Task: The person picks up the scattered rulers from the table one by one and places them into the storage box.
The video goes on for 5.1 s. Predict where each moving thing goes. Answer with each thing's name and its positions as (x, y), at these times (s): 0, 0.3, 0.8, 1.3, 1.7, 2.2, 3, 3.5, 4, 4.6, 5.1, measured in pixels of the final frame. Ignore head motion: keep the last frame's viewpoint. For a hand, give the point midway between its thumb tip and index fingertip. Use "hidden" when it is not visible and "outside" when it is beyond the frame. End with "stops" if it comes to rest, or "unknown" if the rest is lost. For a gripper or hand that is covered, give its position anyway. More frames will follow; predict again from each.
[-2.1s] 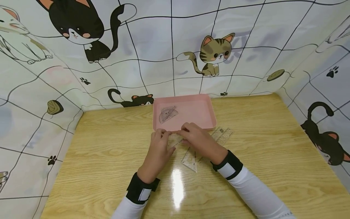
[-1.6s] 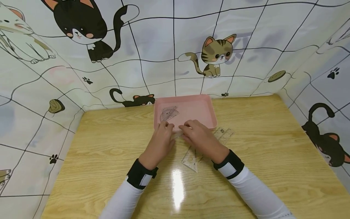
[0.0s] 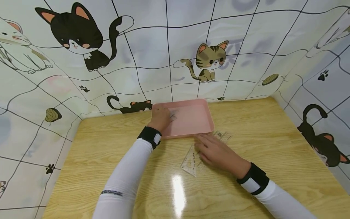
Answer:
clear plastic set square: (190, 163) (190, 163) (190, 163) (190, 163) (187, 162) (187, 158) (187, 155) (186, 155) (185, 154) (185, 154) (184, 150)
left hand: (172, 117) (170, 117) (171, 116) (176, 121) (181, 137) (184, 162) (185, 163) (184, 161) (180, 151) (181, 150) (179, 144)
right hand: (200, 149) (199, 153) (194, 157) (193, 160) (192, 159) (191, 159) (193, 154) (193, 152) (194, 152) (192, 151) (193, 146)

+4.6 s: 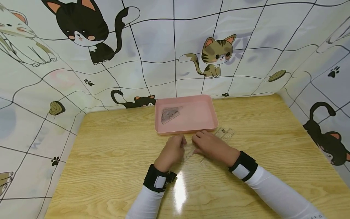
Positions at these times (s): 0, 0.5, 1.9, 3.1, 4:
clear plastic set square: (189, 150) (188, 146) (178, 113) (177, 111) hidden
left hand: (185, 146) (183, 140) (177, 116) (175, 113) (188, 118)
right hand: (196, 147) (197, 142) (204, 135) (226, 135) (219, 138)

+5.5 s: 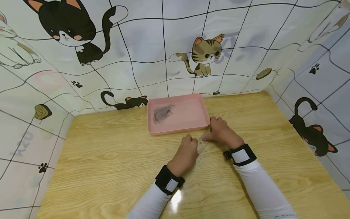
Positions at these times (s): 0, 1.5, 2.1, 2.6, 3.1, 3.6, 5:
left hand: (199, 152) (195, 150) (193, 149) (193, 148) (190, 146) (188, 149) (188, 139)
right hand: (209, 131) (213, 127) (212, 138) (212, 139) (212, 138) (213, 138) (211, 133)

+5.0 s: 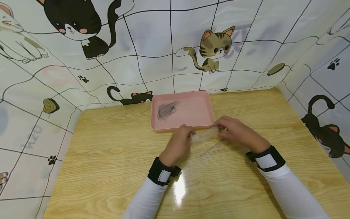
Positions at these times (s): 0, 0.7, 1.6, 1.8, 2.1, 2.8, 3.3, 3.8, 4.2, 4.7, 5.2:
clear straight ruler: (206, 134) (197, 123) (181, 111) (176, 106) (176, 105) (186, 110) (189, 109) (187, 110) stops
left hand: (194, 137) (189, 129) (168, 116) (164, 111) (166, 109) (177, 113) (183, 116) (182, 112) (192, 113) (205, 137) (210, 157)
right hand: (218, 131) (210, 118) (201, 114) (204, 113) (206, 114) (208, 114) (215, 111) (231, 108) (240, 115) (236, 128) (236, 134)

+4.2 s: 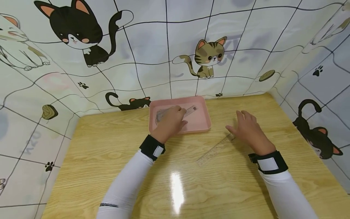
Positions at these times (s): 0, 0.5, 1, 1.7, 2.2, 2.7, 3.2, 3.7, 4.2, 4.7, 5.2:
clear stencil ruler with shape cutouts: (216, 150) (216, 150) (214, 150) (214, 149) (214, 147) (217, 147) (213, 143) (208, 137) (188, 127) (179, 124) (178, 127)
left hand: (188, 117) (201, 140) (206, 160) (202, 157) (201, 158) (203, 160) (199, 151) (191, 144) (178, 129) (170, 127) (170, 128)
right hand: (234, 119) (231, 131) (231, 137) (230, 138) (231, 134) (232, 132) (229, 133) (221, 136) (207, 124) (195, 121) (194, 125)

